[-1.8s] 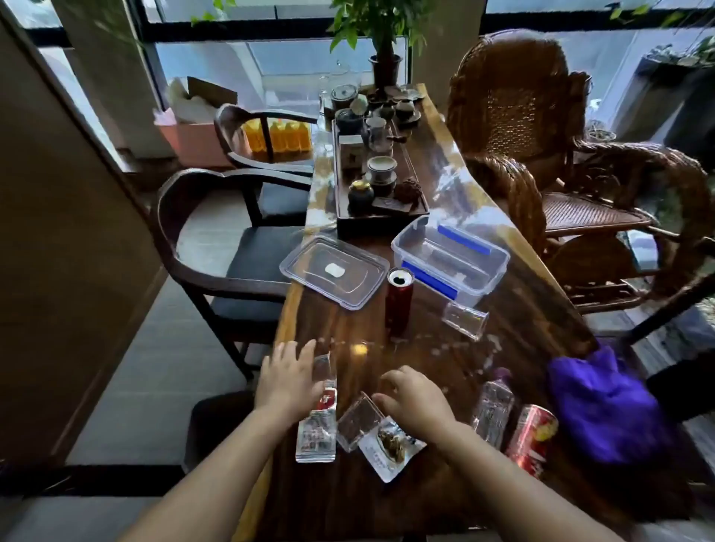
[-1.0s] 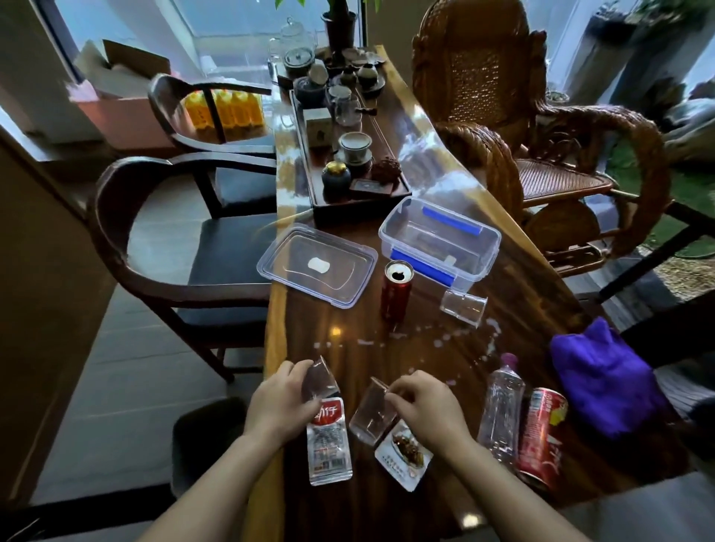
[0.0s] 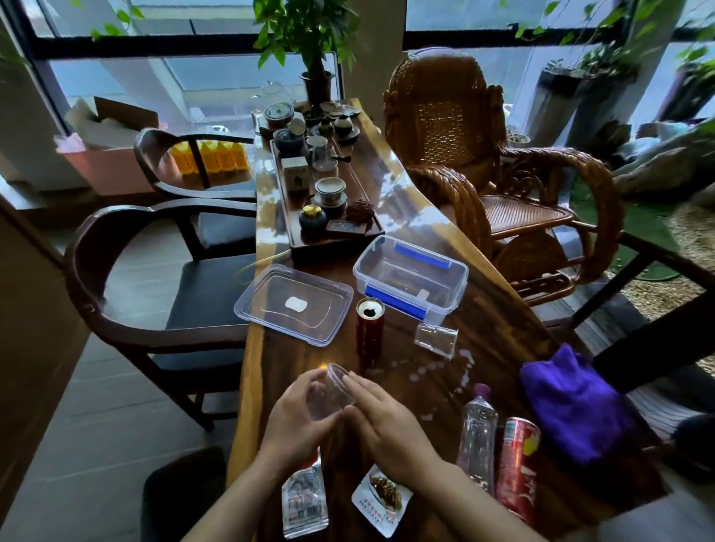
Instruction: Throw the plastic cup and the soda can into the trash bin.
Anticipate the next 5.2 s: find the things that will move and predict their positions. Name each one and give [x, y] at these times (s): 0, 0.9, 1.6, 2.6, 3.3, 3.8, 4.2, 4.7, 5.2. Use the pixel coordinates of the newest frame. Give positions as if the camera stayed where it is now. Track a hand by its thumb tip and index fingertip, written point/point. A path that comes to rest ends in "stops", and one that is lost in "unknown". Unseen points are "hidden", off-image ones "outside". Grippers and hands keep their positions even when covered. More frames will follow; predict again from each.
clear plastic cup: [325, 393] [341, 369] [341, 374] [320, 386] [285, 412] [266, 402] [251, 394] [170, 430] [92, 486]
clear plastic cup: [436, 340] [435, 338] [393, 330] [327, 376] hidden hidden hidden hidden hidden
open dark red soda can: [370, 327] [370, 327] [370, 327] [370, 327] [370, 327] [366, 323] [362, 321] [284, 352] [195, 413]
left hand: [351, 415]/[333, 373] [356, 392]/[334, 344] [355, 397]/[343, 354] [350, 401]/[330, 360] [303, 435]/[271, 382] [283, 423]/[254, 378] [268, 412]/[238, 371] [189, 449]/[156, 406] [109, 508]/[75, 463]
right hand: [348, 405]/[340, 371] [444, 336]/[455, 344] [417, 339]/[416, 337] [332, 398]/[328, 349] [380, 399]/[383, 379] [353, 327]/[372, 288] [352, 329]/[363, 294] [268, 369]/[278, 321] [175, 431]/[181, 372]

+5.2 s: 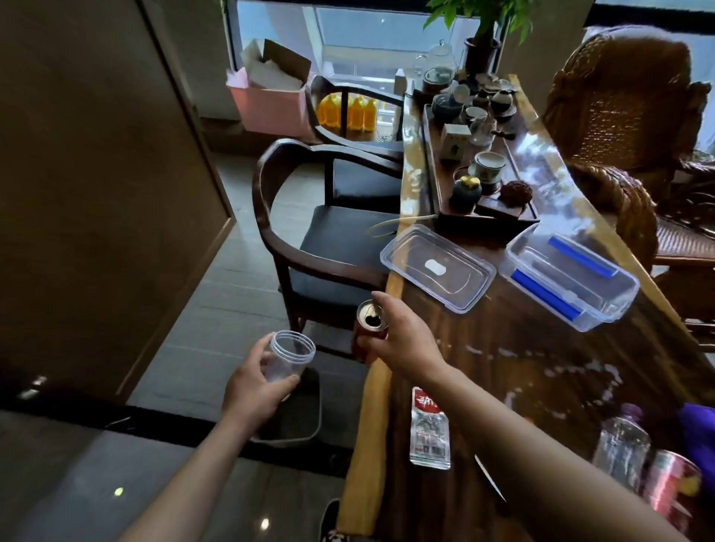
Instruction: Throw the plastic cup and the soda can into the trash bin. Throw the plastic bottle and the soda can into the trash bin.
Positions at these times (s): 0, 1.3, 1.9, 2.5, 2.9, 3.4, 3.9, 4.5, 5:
clear plastic cup: [287, 356] [255, 385] [280, 396] hidden hidden hidden hidden hidden hidden
open dark red soda can: [369, 330] [284, 385] [292, 395] hidden hidden hidden hidden hidden hidden
left hand: [298, 378]/[277, 335] [258, 394]/[246, 370] [275, 405]/[275, 380] [277, 399]/[274, 374] [265, 381]/[266, 354] [276, 346]/[278, 311] [364, 339]/[368, 294] [504, 398]/[513, 346] [570, 444]/[593, 392]
right hand: [362, 338]/[372, 291] [279, 389]/[288, 372] [290, 401]/[293, 382] [291, 396]/[295, 377] [283, 380]/[287, 362] [288, 341]/[294, 311] [390, 343]/[403, 311] [536, 397]/[555, 369] [622, 466]/[648, 451]

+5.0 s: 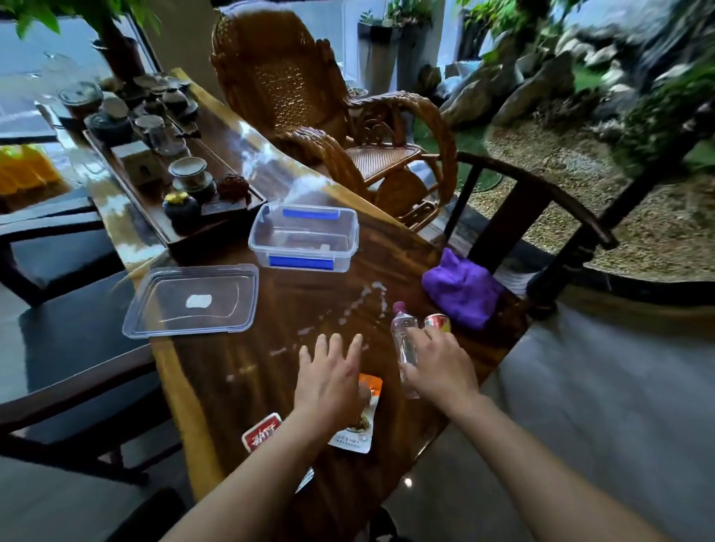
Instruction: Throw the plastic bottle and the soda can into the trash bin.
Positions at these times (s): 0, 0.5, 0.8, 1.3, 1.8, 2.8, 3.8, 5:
red and yellow soda can: [438, 329] [441, 349] [444, 345] [436, 323] [373, 324] [153, 518] outside hidden
clear plastic bottle with purple cap: [406, 346] [412, 349] [409, 348] [391, 320] [320, 335] outside outside hidden
left hand: [367, 379]/[358, 327] [420, 343]/[398, 321] [430, 349]/[404, 314] [407, 336]/[389, 294] [343, 354]/[312, 314] outside outside outside
right hand: [402, 363]/[409, 337] [431, 343]/[445, 320] [432, 342]/[450, 314] [427, 326]/[438, 292] [367, 332]/[368, 290] [139, 535]/[131, 459] outside/[128, 516] outside/[154, 524]

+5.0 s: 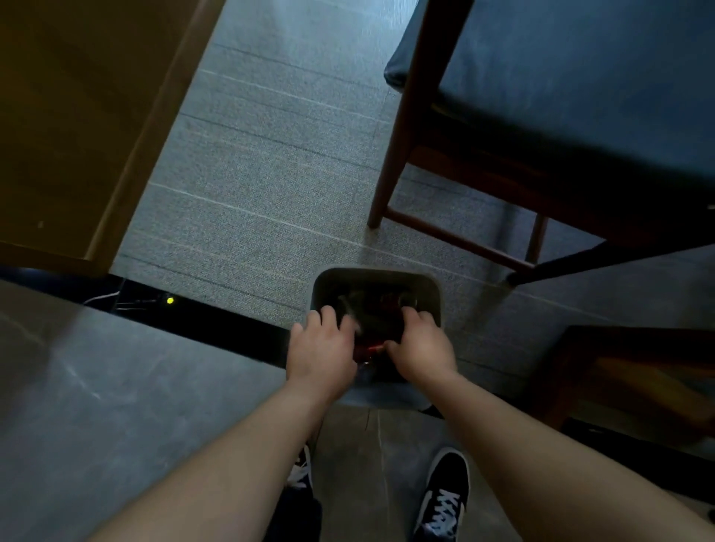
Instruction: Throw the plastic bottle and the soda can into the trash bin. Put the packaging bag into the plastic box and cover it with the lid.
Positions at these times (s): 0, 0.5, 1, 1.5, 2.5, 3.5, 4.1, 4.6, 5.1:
left hand: [349, 353]/[344, 320] [352, 354]/[343, 289] [489, 519]/[462, 259] unknown
right hand: [385, 339]/[402, 308] [404, 350]/[418, 300] [601, 510]/[631, 316] unknown

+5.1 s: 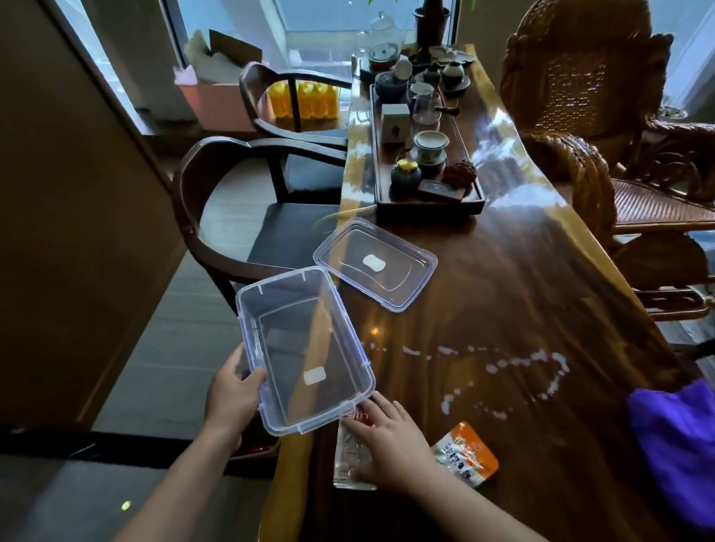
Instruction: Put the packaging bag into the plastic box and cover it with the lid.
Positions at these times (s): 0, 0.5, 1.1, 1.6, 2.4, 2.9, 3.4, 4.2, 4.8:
clear plastic box with blue latches: [305, 349] [322, 379] [330, 425] [332, 429] [332, 429] [332, 429] [332, 429] [333, 426] [334, 423]
red and silver snack packet: [353, 451] [407, 429] [426, 386] [379, 378] [330, 406] [318, 408] [313, 409] [321, 428] [321, 428]
orange and white snack packet: [460, 458] [460, 458] [460, 458] [460, 458] [438, 470] [431, 414] [375, 394] [345, 407] [345, 407]
left hand: [264, 370]/[251, 338] [277, 391]/[267, 354] [285, 442]/[274, 407] [371, 384]/[371, 359] [317, 410]/[322, 410] [310, 408]/[313, 414] [305, 405]/[298, 400] [286, 416]/[263, 384] [277, 398]/[262, 369]
right hand: [349, 469]/[341, 410] [415, 425]/[404, 373] [440, 367]/[439, 352] [402, 360]/[405, 340] [456, 474]/[432, 431] [453, 420]/[463, 423] [377, 394]/[389, 385] [369, 361]/[368, 360] [382, 307]/[384, 296]

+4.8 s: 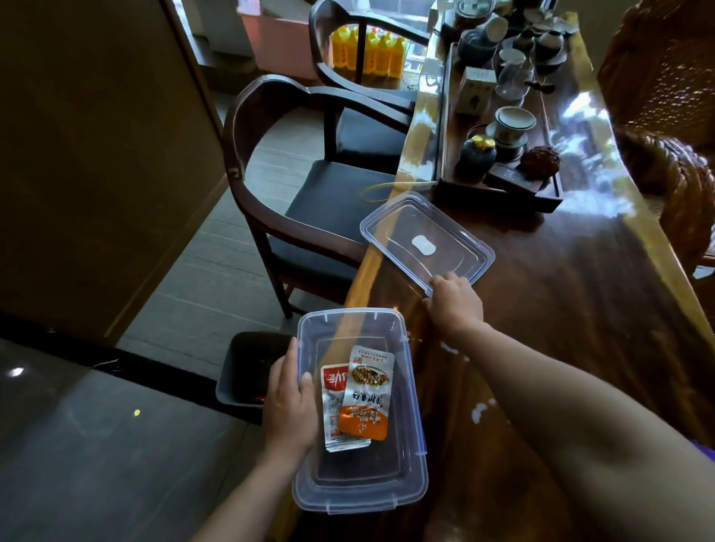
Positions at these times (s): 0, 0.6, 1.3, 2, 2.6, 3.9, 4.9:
clear plastic box with blue latches: [360, 409] [359, 410] [372, 413] [371, 420] [371, 420] [369, 421] [364, 416]
clear plastic lid: [426, 245] [429, 230] [449, 206] [380, 308] [368, 406] stops
left hand: [305, 370]/[294, 336] [313, 378]/[297, 340] [327, 356]/[312, 323] [327, 321]/[314, 289] [317, 408]/[320, 393] [362, 430]/[327, 370] [306, 387]/[279, 370]
right hand: [427, 296]/[430, 284] [448, 272]/[452, 271] [495, 259]/[493, 259] [444, 363]/[450, 328] [421, 417]/[424, 410] [412, 418]/[418, 401] [396, 405]/[420, 359]

